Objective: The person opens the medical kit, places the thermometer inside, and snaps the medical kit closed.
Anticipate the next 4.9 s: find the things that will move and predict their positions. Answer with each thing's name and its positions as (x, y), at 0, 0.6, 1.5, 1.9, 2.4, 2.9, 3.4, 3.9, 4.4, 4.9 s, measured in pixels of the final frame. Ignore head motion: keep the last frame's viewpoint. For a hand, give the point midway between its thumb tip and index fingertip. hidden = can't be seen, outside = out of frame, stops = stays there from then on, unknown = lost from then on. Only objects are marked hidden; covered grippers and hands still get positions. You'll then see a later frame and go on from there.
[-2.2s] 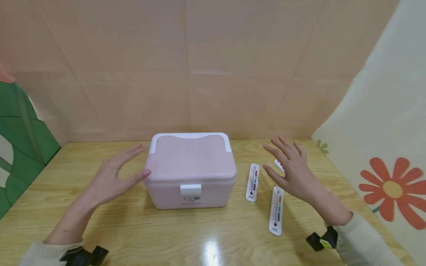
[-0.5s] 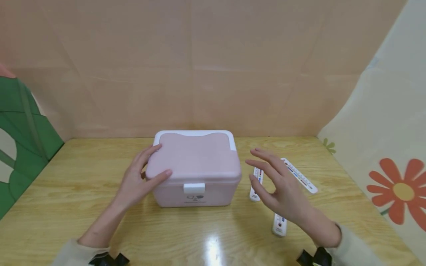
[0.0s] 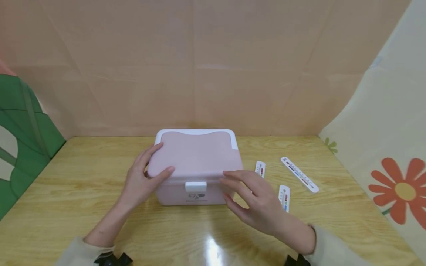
right hand: (231, 187) (207, 192) (207, 184) (207, 184) (206, 187) (207, 187) (209, 195) (208, 199) (209, 199) (221, 193)

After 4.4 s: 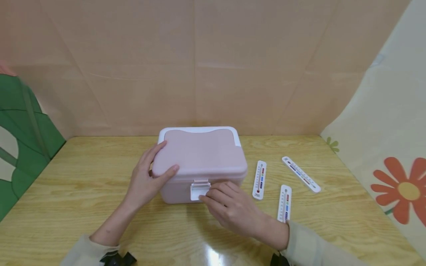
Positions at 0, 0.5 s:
right hand: (211, 200) (222, 193)

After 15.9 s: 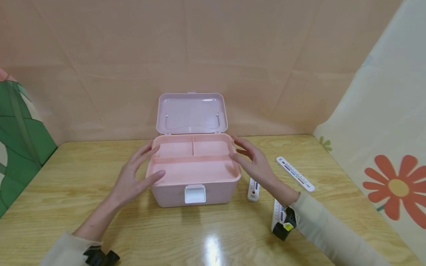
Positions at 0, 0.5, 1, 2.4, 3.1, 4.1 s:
right hand: (240, 146) (246, 151) (253, 154) (262, 178) (260, 186) (261, 184)

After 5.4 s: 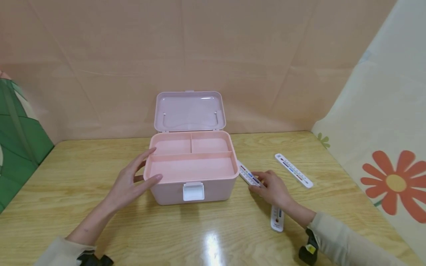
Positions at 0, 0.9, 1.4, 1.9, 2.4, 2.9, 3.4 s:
white thermometer: (250, 177) (252, 170) (256, 166) (258, 162) (262, 157) (260, 153) (257, 150)
right hand: (259, 180) (263, 173) (266, 170) (270, 167) (274, 162) (274, 160) (272, 158)

